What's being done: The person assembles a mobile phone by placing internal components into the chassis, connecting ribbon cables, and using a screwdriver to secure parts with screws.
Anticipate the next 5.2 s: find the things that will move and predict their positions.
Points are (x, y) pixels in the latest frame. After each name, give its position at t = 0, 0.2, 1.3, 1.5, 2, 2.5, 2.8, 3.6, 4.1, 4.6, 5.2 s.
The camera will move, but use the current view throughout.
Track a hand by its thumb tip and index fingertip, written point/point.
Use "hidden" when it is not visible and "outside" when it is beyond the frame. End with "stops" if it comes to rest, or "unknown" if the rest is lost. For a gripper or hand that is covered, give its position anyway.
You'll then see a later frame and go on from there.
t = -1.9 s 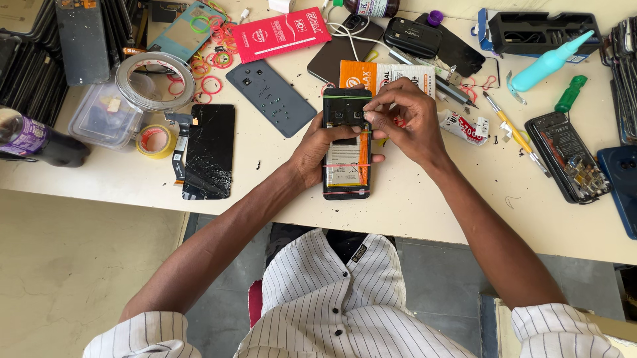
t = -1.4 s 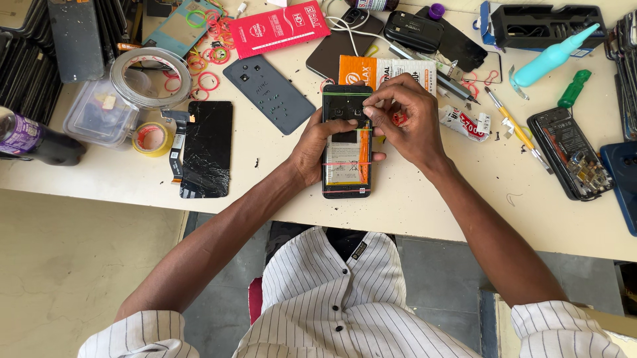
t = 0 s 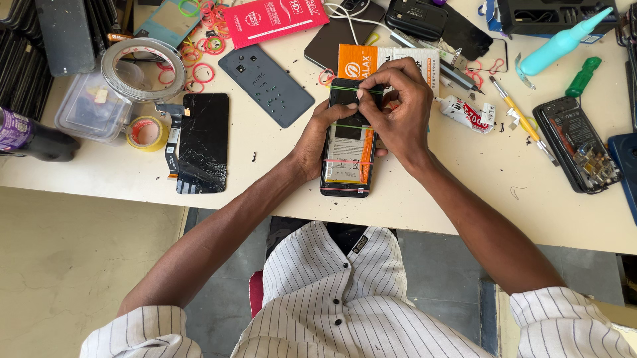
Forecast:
left hand: (353, 106)/(368, 104) (352, 124)/(362, 103) (347, 100)/(362, 101) (345, 98)/(359, 102) (337, 87)/(366, 105) (328, 85)/(368, 99) (326, 87)/(366, 97) (328, 88)/(367, 99) (324, 85)/(367, 98) (321, 84)/(365, 95) (330, 86)/(366, 103)
right hand: (363, 93)/(366, 88) (362, 92)/(366, 89) (360, 100)/(362, 94) (360, 98)/(362, 93) (360, 100)/(364, 93) (357, 111)/(358, 102) (358, 113)/(357, 104) (356, 115)/(356, 104) (354, 114)/(355, 102) (351, 115)/(348, 103) (354, 116)/(348, 105)

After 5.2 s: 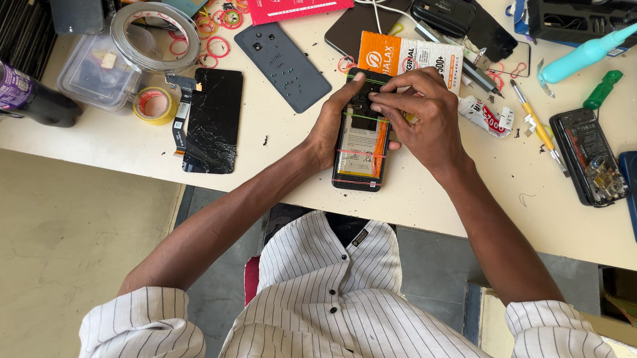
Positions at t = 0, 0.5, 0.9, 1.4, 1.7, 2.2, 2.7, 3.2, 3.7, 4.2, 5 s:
opened black phone with exposed battery and rubber bands: (363, 130) (365, 130) (368, 134) (368, 134) (368, 136) (373, 126) stops
grey pen-style electric screwdriver: (459, 59) (459, 59) (459, 59) (468, 58) (486, 41) (505, 26) (529, 26) (520, 56) (501, 65) (490, 62) (490, 63)
orange and white Dialax packet: (410, 61) (410, 61) (410, 61) (410, 61) (416, 58) (383, 48) stops
left hand: (357, 74)/(390, 96) (366, 77)/(401, 93) (392, 110)/(398, 94) (388, 106)/(395, 95) (390, 104)/(400, 95) (398, 96)/(412, 84) (396, 105)/(412, 74) (394, 111)/(406, 65) (395, 107)/(402, 84) stops
right hand: (378, 108)/(374, 96) (405, 83)/(404, 75) (473, 74)/(475, 63) (472, 76)/(478, 60) (480, 72)/(480, 71) (478, 54)/(466, 44) (477, 57)/(472, 41) (458, 70)/(467, 54) (438, 77)/(449, 63) (427, 77)/(437, 65) (425, 81)/(435, 68)

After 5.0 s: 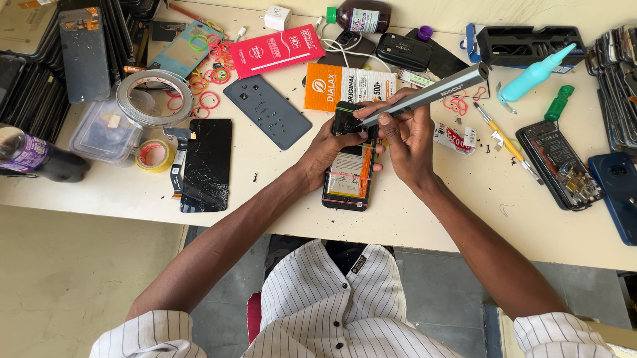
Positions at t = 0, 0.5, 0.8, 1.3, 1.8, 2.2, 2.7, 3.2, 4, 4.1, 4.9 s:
grey pen-style electric screwdriver: (425, 96) (422, 96) (419, 95) (418, 97) (424, 103) (311, 116) (267, 126) (264, 129) (398, 99) (400, 99) (379, 120)
left hand: (366, 137)/(369, 121) (365, 137)/(366, 121) (365, 138)/(368, 119) (366, 140)/(366, 122) (360, 134)/(363, 112) (358, 136)/(361, 119) (360, 141)/(365, 130) (357, 133)/(359, 130) (366, 139)/(376, 121) (363, 141)/(373, 120) (363, 139)/(366, 123)
right hand: (383, 115)/(392, 102) (380, 112)/(390, 101) (379, 114)/(388, 101) (378, 116)/(386, 102) (383, 120)/(388, 105) (324, 126)/(327, 108) (286, 130)/(281, 114) (287, 129)/(277, 118) (388, 114)/(392, 109) (388, 116)/(391, 114) (374, 133)/(376, 128)

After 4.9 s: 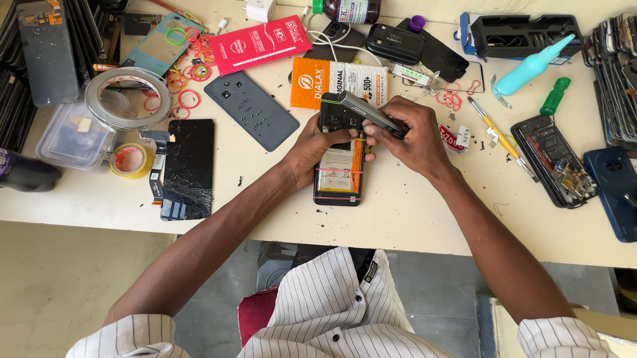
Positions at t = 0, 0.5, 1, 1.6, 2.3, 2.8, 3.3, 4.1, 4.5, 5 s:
grey pen-style electric screwdriver: (372, 115) (372, 117) (370, 118) (364, 124) (392, 88) (452, 86) (450, 93) (433, 102) (423, 110) (426, 103)
right hand: (368, 129)/(369, 124) (367, 130)/(370, 122) (365, 131)/(369, 125) (368, 134)/(366, 126) (389, 110)/(376, 86) (408, 99)/(424, 87) (403, 102)/(423, 90) (387, 115)/(404, 99) (380, 121)/(396, 102) (383, 117)/(398, 91)

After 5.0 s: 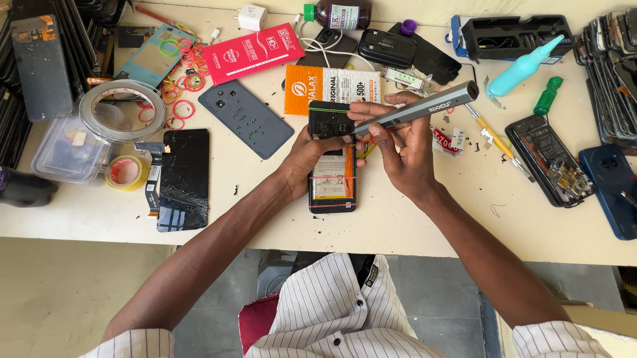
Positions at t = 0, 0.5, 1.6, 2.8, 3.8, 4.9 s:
opened black phone with exposed battery and rubber bands: (332, 157) (333, 157) (333, 157) (342, 162) (344, 159) (347, 165)
grey pen-style electric screwdriver: (416, 110) (415, 111) (406, 113) (248, 125) (348, 107) (348, 126)
left hand: (350, 142)/(353, 127) (352, 140)/(354, 128) (353, 140)/(356, 127) (355, 148)/(360, 138) (350, 158)/(358, 128) (353, 158)/(353, 129)
right hand: (375, 125)/(389, 99) (376, 124)/(389, 100) (373, 127)/(378, 109) (265, 136)/(267, 118) (344, 128)/(346, 121) (343, 144)/(343, 127)

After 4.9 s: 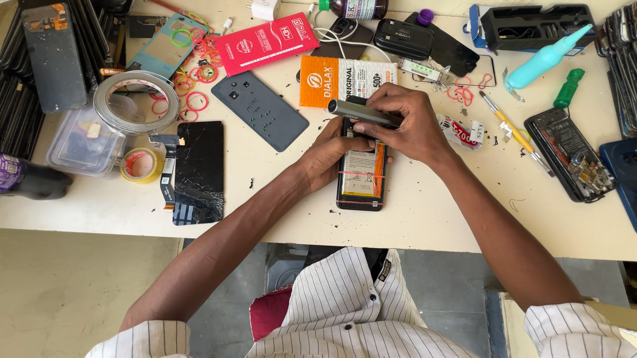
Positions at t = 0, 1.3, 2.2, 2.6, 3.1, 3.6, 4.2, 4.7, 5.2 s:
grey pen-style electric screwdriver: (365, 114) (432, 90) (421, 98) (420, 98) (421, 99) (423, 96) (422, 95) (420, 98) (384, 40)
left hand: (370, 148)/(370, 118) (366, 125)/(367, 110) (364, 124)/(356, 113) (365, 125)/(358, 114) (366, 127)/(358, 114) (367, 128)/(358, 116) (366, 128)/(360, 117) (366, 128)/(359, 117) (377, 126)/(375, 120)
right hand: (360, 133)/(360, 115) (385, 108)/(402, 90) (375, 117)/(389, 100) (373, 118)/(387, 101) (373, 119)/(387, 102) (375, 118)/(388, 101) (374, 119)/(388, 101) (373, 120)/(385, 104) (366, 94)/(368, 73)

